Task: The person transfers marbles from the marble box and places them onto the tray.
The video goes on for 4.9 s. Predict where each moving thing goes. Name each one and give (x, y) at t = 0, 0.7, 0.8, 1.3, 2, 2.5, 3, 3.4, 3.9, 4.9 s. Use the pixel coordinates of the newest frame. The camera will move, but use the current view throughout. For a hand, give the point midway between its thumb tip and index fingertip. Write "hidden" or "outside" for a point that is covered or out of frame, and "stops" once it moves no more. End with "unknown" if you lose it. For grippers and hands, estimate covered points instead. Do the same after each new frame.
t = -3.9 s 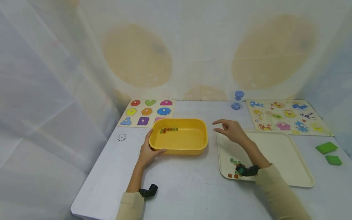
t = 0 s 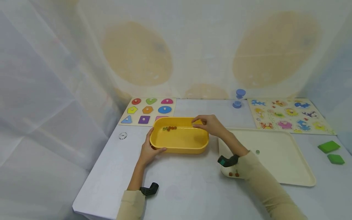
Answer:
green glass marble: (193, 123) (211, 135) (214, 137) (241, 154) (241, 154) (241, 154) (241, 154) hidden hidden hidden
red glass marble: (175, 128) (175, 128) (175, 128) (175, 128) (176, 129) (214, 125) (250, 142) (248, 145) (243, 155) (243, 155)
red glass marble: (173, 128) (173, 128) (173, 128) (173, 128) (173, 128) (173, 128) (173, 128) (173, 128) (173, 128) (223, 130)
right hand: (194, 125) (246, 139) (238, 134) (180, 125) (177, 129) (215, 126) (250, 141) (208, 123) (173, 127) (224, 131)

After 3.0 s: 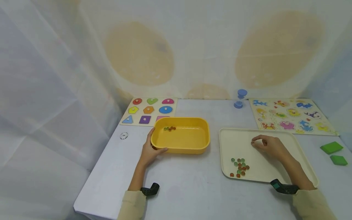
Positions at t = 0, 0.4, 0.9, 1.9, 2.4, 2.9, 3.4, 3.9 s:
red glass marble: (252, 142) (251, 146) (247, 156) (247, 156) (247, 156) hidden hidden hidden
red glass marble: (174, 128) (174, 128) (174, 128) (225, 130) (243, 143) (243, 143) (243, 143) hidden
red glass marble: (172, 128) (172, 128) (172, 128) (172, 128) (172, 128) (172, 128) (178, 128) (188, 124)
right hand: (252, 141) (210, 123) (174, 128) (225, 131) (248, 141) (190, 123) (178, 128) (189, 126)

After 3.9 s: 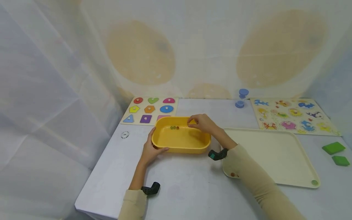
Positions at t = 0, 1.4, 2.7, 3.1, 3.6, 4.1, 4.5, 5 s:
red glass marble: (189, 124) (250, 144) hidden hidden hidden hidden hidden hidden
red glass marble: (178, 128) (178, 128) (235, 127) (257, 144) (254, 151) (254, 151) (254, 151) hidden
green glass marble: (174, 128) (174, 128) (174, 128) (174, 128) (174, 128) (174, 128) (176, 130) (221, 128)
right hand: (190, 125) (189, 122) (233, 128) (255, 143) (207, 120) (177, 127) (177, 129) (222, 129)

